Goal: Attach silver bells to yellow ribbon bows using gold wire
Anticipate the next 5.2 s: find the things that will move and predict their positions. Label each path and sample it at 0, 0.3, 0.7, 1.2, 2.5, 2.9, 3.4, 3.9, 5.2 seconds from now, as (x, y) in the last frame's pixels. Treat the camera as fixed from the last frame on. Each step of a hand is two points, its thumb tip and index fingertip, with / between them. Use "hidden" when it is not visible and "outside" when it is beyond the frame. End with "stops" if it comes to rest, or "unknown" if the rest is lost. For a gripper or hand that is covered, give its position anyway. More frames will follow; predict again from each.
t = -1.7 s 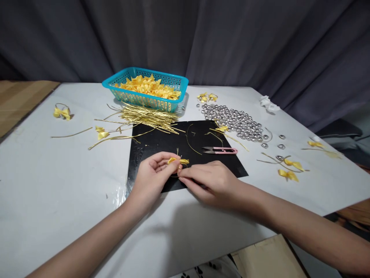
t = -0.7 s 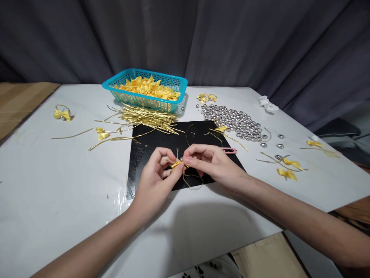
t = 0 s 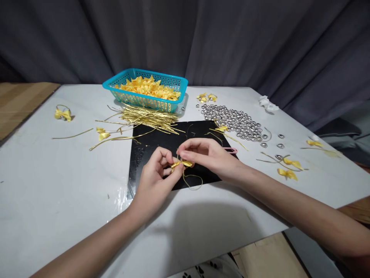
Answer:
yellow ribbon bow with silver bell: (182, 164) (181, 163) (185, 169) (190, 170) (187, 174) (188, 175) (187, 176) (186, 175) (178, 153)
gold wire strand: (193, 184) (192, 184) (194, 185) (199, 180) (190, 163) (191, 158) (180, 139) (172, 138) (191, 169)
left hand: (183, 164)/(171, 165) (181, 164)/(170, 167) (183, 169)/(173, 172) (181, 178)/(180, 184) (188, 172)/(174, 173) (187, 173)/(174, 174) (188, 173)/(174, 174) (186, 175)/(175, 174) (179, 152)/(176, 155)
right hand: (179, 154)/(179, 155) (176, 158)/(179, 159) (177, 164)/(179, 168) (177, 153)/(186, 167) (186, 143)/(186, 154) (187, 113)/(192, 130) (176, 55)/(183, 84) unknown

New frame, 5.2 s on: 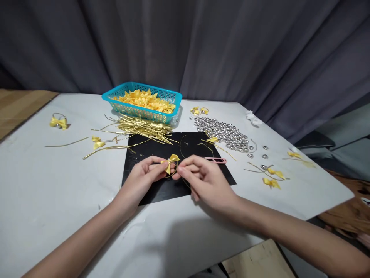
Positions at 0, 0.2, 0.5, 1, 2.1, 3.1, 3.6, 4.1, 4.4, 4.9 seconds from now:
yellow ribbon bow with silver bell: (171, 162) (172, 163) (173, 165) (173, 166) (175, 171) (173, 165) (171, 166) (172, 169) (172, 168) (176, 174)
gold wire strand: (183, 178) (175, 173) (175, 176) (174, 178) (181, 181) (171, 178) (170, 180) (170, 183) (171, 184) (180, 186)
left hand: (172, 162)/(169, 164) (173, 163)/(174, 165) (174, 165)/(176, 170) (174, 166)/(175, 168) (176, 171)/(175, 176) (175, 166)/(174, 169) (173, 166)/(173, 167) (176, 169)/(176, 170) (175, 168)/(175, 170) (179, 173)/(179, 179)
right hand: (179, 167)/(179, 171) (171, 169)/(173, 172) (171, 169)/(175, 174) (170, 170)/(173, 176) (171, 163)/(171, 165) (180, 176)/(175, 177) (179, 177)/(170, 173) (180, 179)/(173, 176) (180, 179)/(173, 176) (178, 167)/(178, 168)

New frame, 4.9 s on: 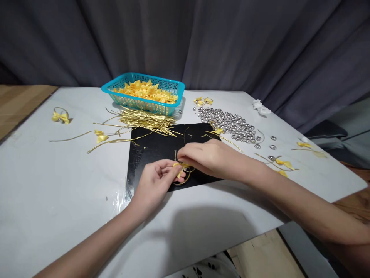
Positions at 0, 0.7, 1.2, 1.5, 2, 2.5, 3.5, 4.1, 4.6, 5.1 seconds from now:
gold wire strand: (185, 178) (176, 177) (176, 178) (182, 173) (181, 173) (178, 174) (188, 176) stops
left hand: (184, 165)/(185, 171) (179, 161)/(180, 165) (179, 161)/(180, 164) (179, 161)/(179, 166) (185, 166)/(185, 171) (180, 162)/(181, 168) stops
right hand: (182, 159)/(182, 160) (182, 169)/(178, 173) (186, 175)/(178, 173) (190, 167)/(188, 167) (178, 157)/(178, 159) (180, 167)/(180, 173) (192, 160)/(189, 164) (176, 161)/(179, 165) (177, 148)/(178, 152) (174, 158)/(176, 158)

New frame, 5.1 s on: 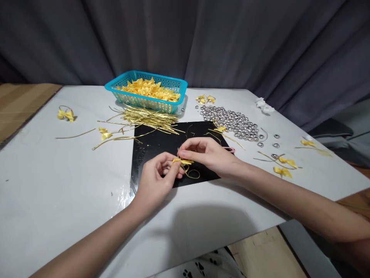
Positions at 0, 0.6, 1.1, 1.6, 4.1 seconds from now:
yellow ribbon bow with silver bell: (183, 162) (183, 165) (185, 171) (185, 173) (190, 168)
gold wire strand: (190, 173) (190, 174) (185, 154) (190, 135) (220, 152)
left hand: (182, 161)/(182, 165) (183, 166)/(182, 171) (183, 173)/(183, 179) (183, 174)/(182, 181) (189, 163)/(189, 172)
right hand: (178, 155)/(180, 155) (174, 155)/(180, 154) (185, 125)/(189, 127) (207, 71)/(199, 79) unknown

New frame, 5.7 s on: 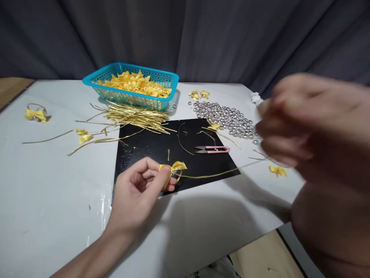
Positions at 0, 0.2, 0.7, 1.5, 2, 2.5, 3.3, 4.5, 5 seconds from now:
yellow ribbon bow with silver bell: (173, 170) (173, 171) (169, 164) (169, 162) (174, 166) (174, 168) (173, 166) (170, 166) (174, 168)
gold wire strand: (220, 174) (179, 183) (176, 185) (170, 184) (171, 188) (171, 189) (169, 187) (177, 174) (178, 181)
left hand: (171, 166)/(167, 179) (169, 166)/(166, 183) (165, 161)/(167, 171) (170, 163)/(173, 167) (174, 167)/(176, 170) (173, 168)/(176, 173) (173, 166)/(175, 169) (172, 164)/(170, 167) (176, 166)/(174, 174)
right hand: (252, 123)/(254, 132) (193, 166)/(202, 176) (188, 173)/(179, 170) (179, 169)/(175, 166) (171, 169)/(178, 175) (173, 167)/(177, 178) (170, 174)/(174, 183) (191, 170)/(191, 176) (196, 196)/(193, 204)

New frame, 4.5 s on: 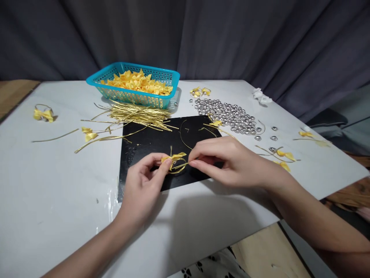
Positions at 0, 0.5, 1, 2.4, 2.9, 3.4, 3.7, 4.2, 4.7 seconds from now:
yellow ribbon bow with silver bell: (173, 161) (177, 163) (171, 158) (168, 157) (163, 154) (164, 155) (164, 155) (169, 159) (170, 160)
gold wire strand: (180, 168) (181, 175) (181, 171) (172, 172) (179, 161) (182, 163) (176, 163) (182, 162) (177, 165)
left hand: (175, 159)/(173, 162) (179, 161)/(177, 169) (174, 157)/(171, 164) (170, 156)/(168, 163) (163, 153)/(161, 161) (165, 153)/(162, 161) (165, 153)/(162, 162) (169, 156)/(166, 165) (171, 159)/(168, 166)
right hand: (194, 164)/(194, 170) (199, 189)/(196, 196) (202, 194)/(205, 198) (174, 173)/(181, 175) (194, 156)/(205, 159) (201, 148)/(207, 165) (182, 166)/(186, 168) (193, 144)/(189, 141) (182, 161)/(188, 164)

